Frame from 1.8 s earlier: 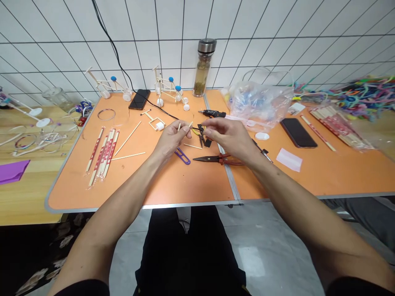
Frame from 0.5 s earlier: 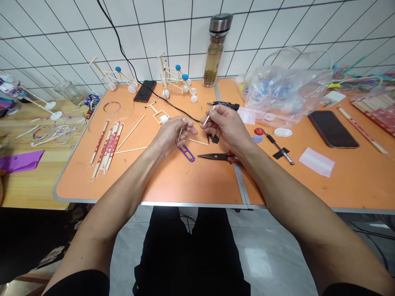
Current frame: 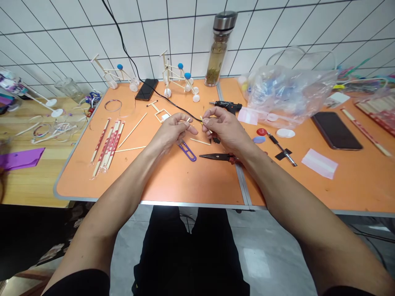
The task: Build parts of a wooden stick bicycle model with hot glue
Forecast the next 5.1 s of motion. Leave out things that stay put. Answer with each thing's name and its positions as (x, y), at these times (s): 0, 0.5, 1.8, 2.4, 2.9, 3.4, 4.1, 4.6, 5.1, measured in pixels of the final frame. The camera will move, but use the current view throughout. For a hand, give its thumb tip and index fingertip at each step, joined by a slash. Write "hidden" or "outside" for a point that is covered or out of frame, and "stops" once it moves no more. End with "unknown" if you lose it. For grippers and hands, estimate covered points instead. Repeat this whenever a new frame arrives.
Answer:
short wooden stick: (186, 123) (185, 121) (192, 127) (193, 130) (192, 130) (190, 116) (182, 117) (183, 119) (187, 120)
short wooden stick: (206, 126) (206, 115) (203, 120) (201, 121) (200, 123) (209, 111) (207, 114) (200, 121) (193, 124)
left hand: (194, 125)/(191, 122) (194, 120)/(191, 121) (195, 130)/(198, 127) (200, 132)/(196, 132) (199, 132)/(195, 131) (193, 117)/(191, 118) (190, 111)/(185, 118) (191, 119)/(188, 118) (197, 119)/(193, 120)
right hand: (197, 120)/(204, 119) (202, 117)/(200, 116) (200, 118)/(203, 121) (192, 126)/(199, 125) (191, 131)/(198, 127) (199, 119)/(205, 116) (197, 116)/(202, 118) (192, 126)/(197, 127) (194, 129)/(191, 133)

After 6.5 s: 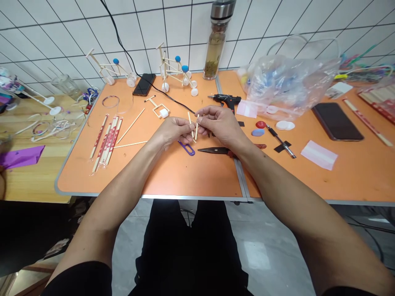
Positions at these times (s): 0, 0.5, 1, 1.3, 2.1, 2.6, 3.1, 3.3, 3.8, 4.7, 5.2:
short wooden stick: (191, 125) (193, 126) (181, 114) (182, 113) (187, 115) (164, 103) (169, 104) (169, 104) (171, 106) (179, 109) (180, 109)
short wooden stick: (197, 127) (196, 127) (185, 113) (184, 113) (189, 115) (184, 139) (179, 160) stops
short thin wooden stick: (197, 136) (197, 136) (197, 136) (197, 136) (197, 136) (197, 136) (197, 136) (189, 135) (194, 115) (189, 118) (188, 118)
left hand: (203, 126)/(195, 131) (204, 129)/(198, 132) (191, 111)/(188, 118) (192, 113)/(189, 118) (200, 118)/(193, 124) (174, 91)/(169, 103) (179, 96)/(172, 108) (179, 95)/(172, 107) (181, 98)/(174, 109) (185, 104)/(181, 108) (189, 103)/(183, 109)
right hand: (191, 120)/(196, 117) (190, 118)/(195, 116) (189, 124)/(189, 124) (190, 123)/(188, 123) (190, 123)/(194, 126) (196, 145)/(196, 148) (198, 135)/(197, 138) (199, 133)/(198, 136) (200, 120)/(195, 121) (188, 124)/(194, 122) (186, 117)/(194, 122)

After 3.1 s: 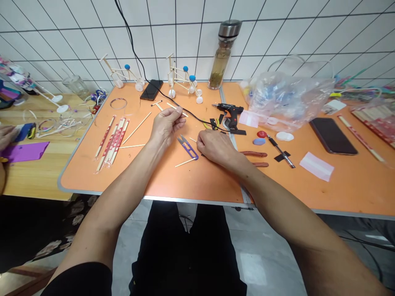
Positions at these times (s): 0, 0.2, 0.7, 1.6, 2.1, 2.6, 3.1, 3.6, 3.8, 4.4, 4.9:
short wooden stick: (177, 109) (177, 110) (179, 112) (186, 114) (187, 115) (187, 114) (189, 117) stops
short thin wooden stick: (195, 141) (195, 140) (201, 121) (198, 124) (198, 124) (198, 123) (199, 123) stops
left hand: (188, 103)/(180, 113) (187, 101)/(179, 112) (189, 105)/(182, 114) (193, 110)/(188, 114) (196, 110)/(190, 115) (195, 108)/(189, 114) (197, 112)/(190, 116) (198, 114)/(192, 117) stops
right hand: (202, 140)/(201, 144) (203, 138)/(202, 141) (205, 126)/(200, 127) (194, 129)/(200, 128) (193, 122)/(200, 127) (195, 121)/(199, 126) (193, 122)/(200, 127) (195, 120)/(200, 126) (194, 118)/(201, 126) (195, 120)/(199, 126) (199, 120)/(200, 124)

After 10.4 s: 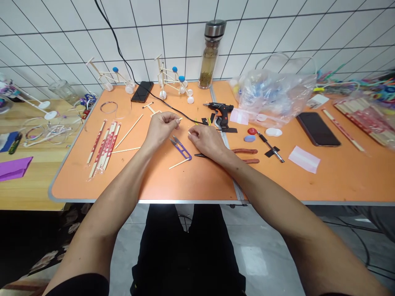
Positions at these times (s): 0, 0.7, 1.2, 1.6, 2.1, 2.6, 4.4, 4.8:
short wooden stick: (176, 120) (174, 119) (172, 115) (168, 112) (166, 109) stops
black hot glue gun: (221, 109) (221, 108) (225, 100) (220, 89) (213, 85) (202, 86) stops
left hand: (181, 120)/(180, 123) (181, 119)/(178, 122) (179, 114)/(176, 118) (177, 109)/(172, 113) (174, 105)/(169, 109) (170, 103)/(167, 105) stops
right hand: (193, 134)/(192, 140) (221, 116)/(226, 112) (228, 112)/(232, 104) (219, 106)/(221, 103) (217, 88)/(216, 100) (205, 101)/(203, 105) stops

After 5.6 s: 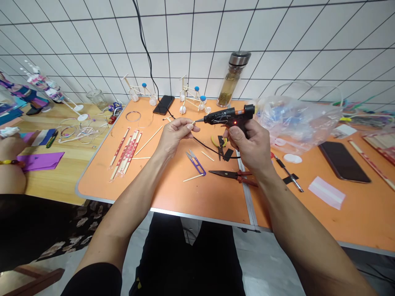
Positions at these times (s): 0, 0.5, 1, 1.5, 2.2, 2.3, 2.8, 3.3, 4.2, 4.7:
short wooden stick: (191, 125) (191, 125) (190, 125) (190, 124) (193, 126) (193, 126) (194, 128) (194, 127) (199, 134) (199, 135)
short thin wooden stick: (208, 156) (208, 156) (208, 156) (208, 156) (208, 156) (208, 156) (207, 154) (207, 146) (210, 137) (206, 138)
black hot glue gun: (230, 118) (230, 118) (230, 118) (229, 118) (241, 128) (242, 129) (241, 133) stops
left hand: (197, 123)/(192, 124) (197, 124)/(193, 124) (197, 124)/(192, 125) (197, 123)/(192, 124) (199, 124)/(194, 125) (201, 124)/(194, 126) (201, 126)/(195, 128) (201, 126)/(195, 128) (208, 134)/(201, 136) (205, 137)/(202, 138)

